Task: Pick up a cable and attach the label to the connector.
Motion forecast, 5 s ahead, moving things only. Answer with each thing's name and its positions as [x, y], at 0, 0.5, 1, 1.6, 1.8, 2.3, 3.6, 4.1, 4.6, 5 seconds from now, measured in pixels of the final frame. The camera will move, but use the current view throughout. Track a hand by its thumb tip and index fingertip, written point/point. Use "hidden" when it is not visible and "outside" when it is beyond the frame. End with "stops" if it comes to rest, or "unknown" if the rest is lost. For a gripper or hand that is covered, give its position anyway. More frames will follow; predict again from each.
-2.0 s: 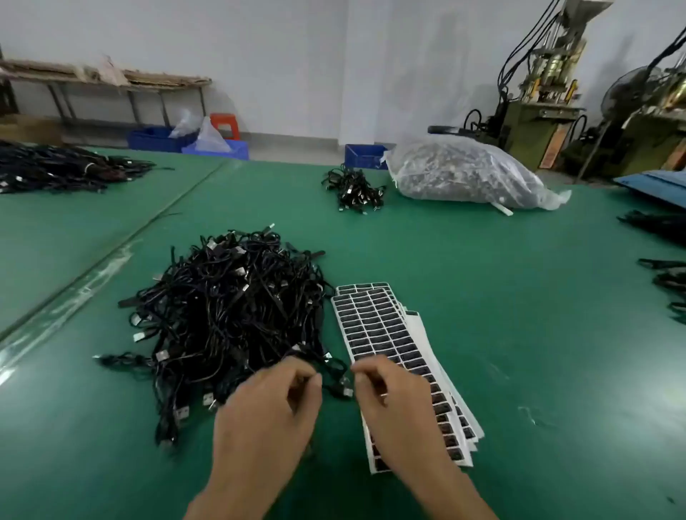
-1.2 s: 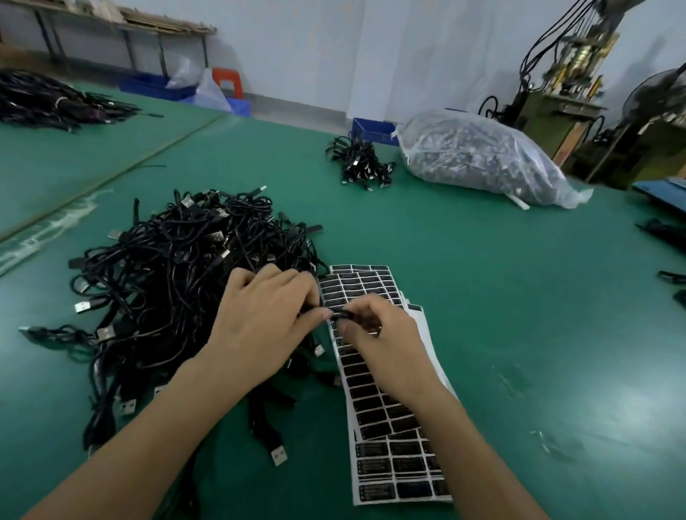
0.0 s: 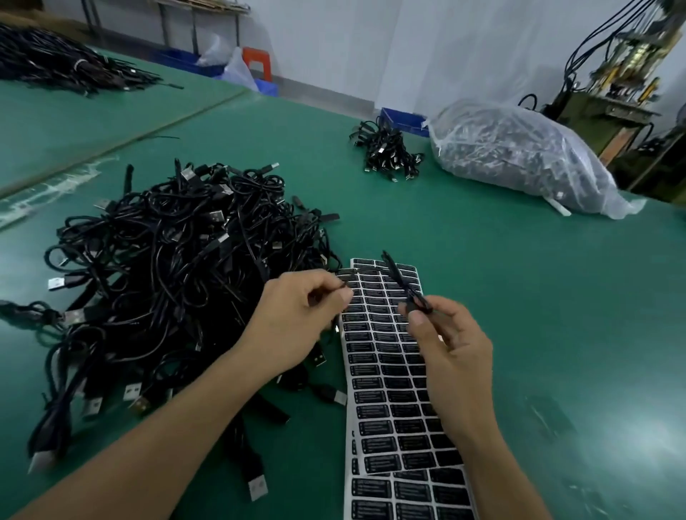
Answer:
black coiled USB cable: [407, 289] [350, 298] [363, 309] [369, 318] [363, 310] [366, 301] [369, 304] stops
sheet of black labels: [387, 359] [387, 359] [387, 359] [387, 359] [397, 368] [406, 343] [377, 281] stops
left hand: [346, 291]/[348, 303] [338, 273]/[340, 283] [350, 294]/[319, 285] [381, 321]/[366, 332] [380, 309]/[359, 328] [363, 301]/[359, 310] [398, 341]/[391, 335] [410, 340]/[391, 341] [402, 336]/[385, 347] [404, 338]/[387, 342]
right hand: [411, 313]/[412, 302] [382, 326]/[372, 315] [375, 326]/[368, 331] [409, 309]/[405, 303] [397, 343]/[429, 321] [428, 322]/[450, 307] [415, 334]/[411, 317] [398, 333]/[425, 324] [392, 336]/[421, 336] [391, 335]/[418, 332]

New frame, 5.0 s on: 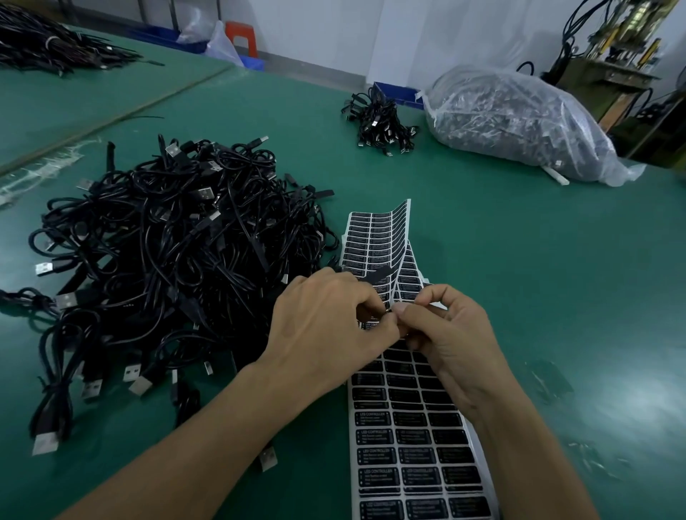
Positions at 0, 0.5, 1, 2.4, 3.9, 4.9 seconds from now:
black coiled USB cable: [371, 277] [370, 281] [366, 282] [372, 282] [348, 265] [361, 260]
sheet of black labels: [376, 253] [378, 256] [378, 256] [385, 259] [385, 269] [385, 269]
small black label: hidden hidden hidden hidden [377, 291] [397, 277]
left hand: [403, 308]/[387, 314] [396, 308]/[385, 320] [392, 307]/[383, 322] [398, 319]/[380, 325] [371, 279]/[375, 290] [385, 288]/[387, 300]
right hand: [391, 307]/[417, 303] [390, 311]/[415, 306] [387, 310]/[416, 306] [386, 309]/[423, 308] [375, 308]/[386, 295] [400, 294]/[390, 293]

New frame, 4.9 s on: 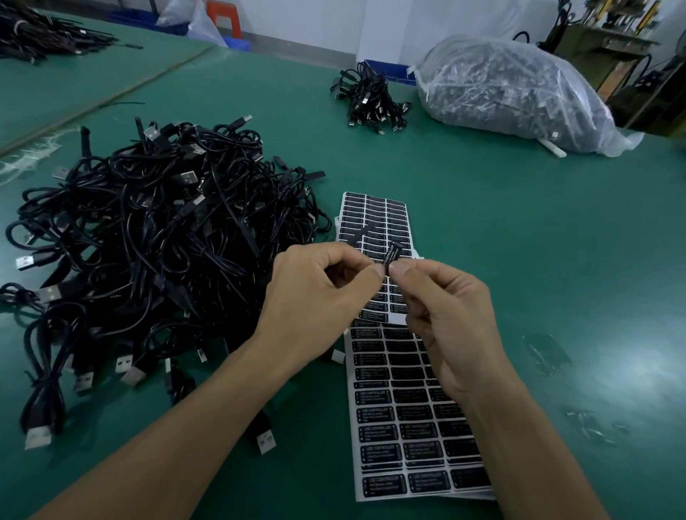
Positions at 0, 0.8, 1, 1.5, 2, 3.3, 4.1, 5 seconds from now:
black coiled USB cable: [354, 239] [375, 255] [384, 268] [385, 270] [378, 263] [380, 267] [378, 263] [382, 267]
small black label: [391, 255] [445, 226] [439, 225] [445, 219] [410, 251] [389, 258] stops
left hand: [379, 267]/[381, 278] [397, 291]/[388, 300] [398, 308]/[384, 309] [382, 276]/[383, 285] [375, 272]/[378, 291] [384, 280]/[390, 280] [371, 275]/[382, 280] [374, 279]/[380, 283]
right hand: [394, 272]/[384, 272] [424, 248]/[437, 227] [400, 259]/[436, 222] [401, 263]/[444, 219] [403, 258]/[402, 263] [390, 266]/[387, 266] [381, 265]/[385, 261] [391, 265]/[406, 220]

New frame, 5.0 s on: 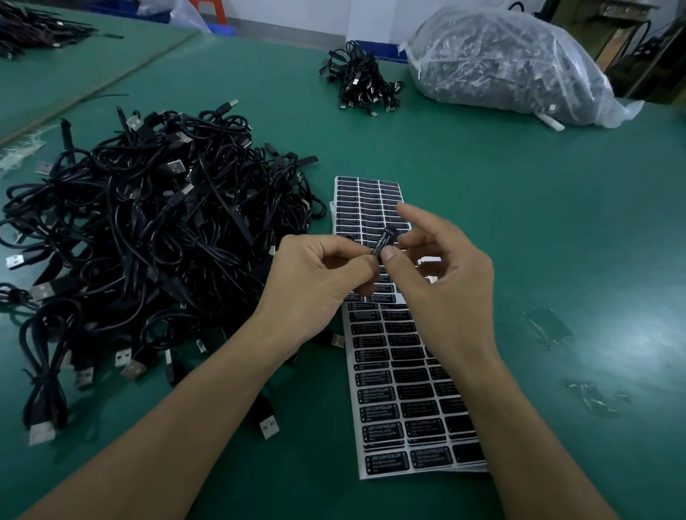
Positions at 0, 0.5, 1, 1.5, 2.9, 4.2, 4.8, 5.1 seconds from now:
black coiled USB cable: [378, 249] [380, 249] [381, 243] [382, 243] [384, 250] [379, 256] [340, 236] [334, 259]
small black label: [385, 241] [386, 243] [390, 242] [395, 241] [390, 243] [395, 245] [335, 180] [244, 153]
left hand: [371, 261]/[377, 265] [375, 260]/[380, 266] [373, 256]/[381, 263] [374, 258]/[383, 259] [375, 263]/[381, 267] [379, 268]/[383, 272] [343, 192]/[347, 182] [266, 148]/[271, 169]
right hand: [387, 246]/[400, 199] [391, 247]/[390, 234] [389, 246]/[399, 220] [398, 242]/[431, 221] [392, 242]/[430, 230] [379, 245]/[387, 238] [327, 303]/[337, 231] [345, 271]/[333, 268]

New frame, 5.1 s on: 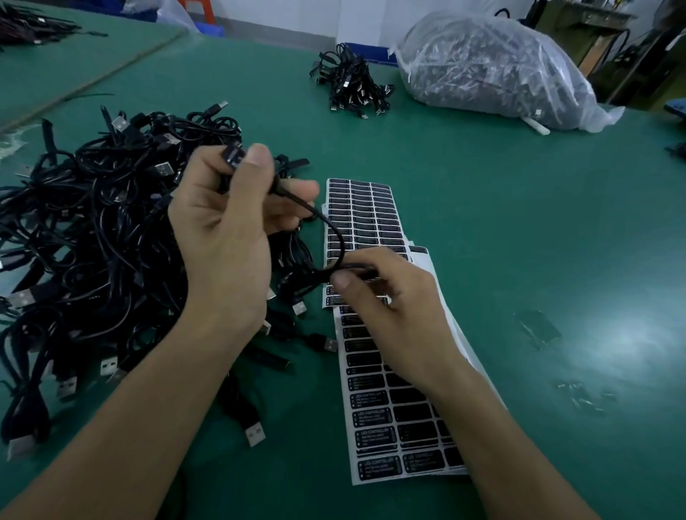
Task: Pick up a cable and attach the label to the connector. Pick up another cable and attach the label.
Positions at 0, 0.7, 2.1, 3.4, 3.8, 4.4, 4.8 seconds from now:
black coiled USB cable: [327, 263] [470, 195] [449, 211] stops
black coiled USB cable: hidden hidden [320, 206] [365, 196] [349, 187] [262, 149] [361, 247]
left hand: [257, 151]/[263, 173] [273, 192]/[289, 200] [271, 169]/[297, 181] [267, 231]/[286, 172] [252, 196]/[281, 181] [258, 161]/[300, 174] [356, 255]/[353, 283]
right hand: [337, 275]/[326, 272] [486, 184]/[485, 186] [358, 231]/[339, 230] [411, 230]/[397, 226] [392, 229]/[385, 227] [406, 262]/[418, 253] [382, 286]/[414, 257]

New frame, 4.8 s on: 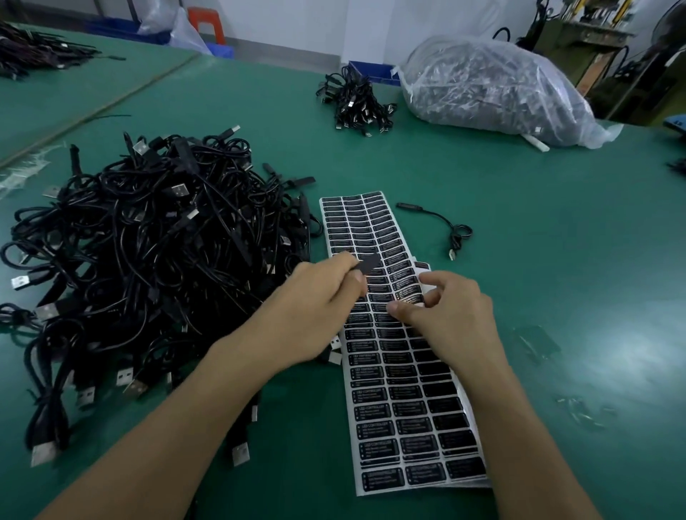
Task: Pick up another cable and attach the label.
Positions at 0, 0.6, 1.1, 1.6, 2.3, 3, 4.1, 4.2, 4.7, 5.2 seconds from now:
black coiled USB cable: [364, 264] [358, 261] [349, 259] [345, 259] [321, 240] [321, 242] [321, 241] [321, 240] [320, 240] [357, 261]
small black label: hidden hidden hidden hidden [362, 300] [364, 278] [375, 269] [374, 269] [371, 273] [406, 219]
left hand: [359, 271]/[357, 298] [389, 316]/[350, 295] [379, 309]/[340, 295] [378, 310]/[337, 293] [340, 290]/[314, 278] [353, 284]/[318, 274] [360, 285]/[321, 268] [360, 285]/[320, 267] [356, 287]/[319, 269] [351, 269]/[355, 297]
right hand: [385, 300]/[416, 271] [391, 297]/[395, 290] [378, 293]/[395, 286] [377, 298]/[395, 286] [380, 301]/[400, 272] [355, 298]/[370, 283] [372, 272]/[374, 277] [373, 273]/[371, 276] [371, 275]/[371, 281] [375, 262]/[398, 227]

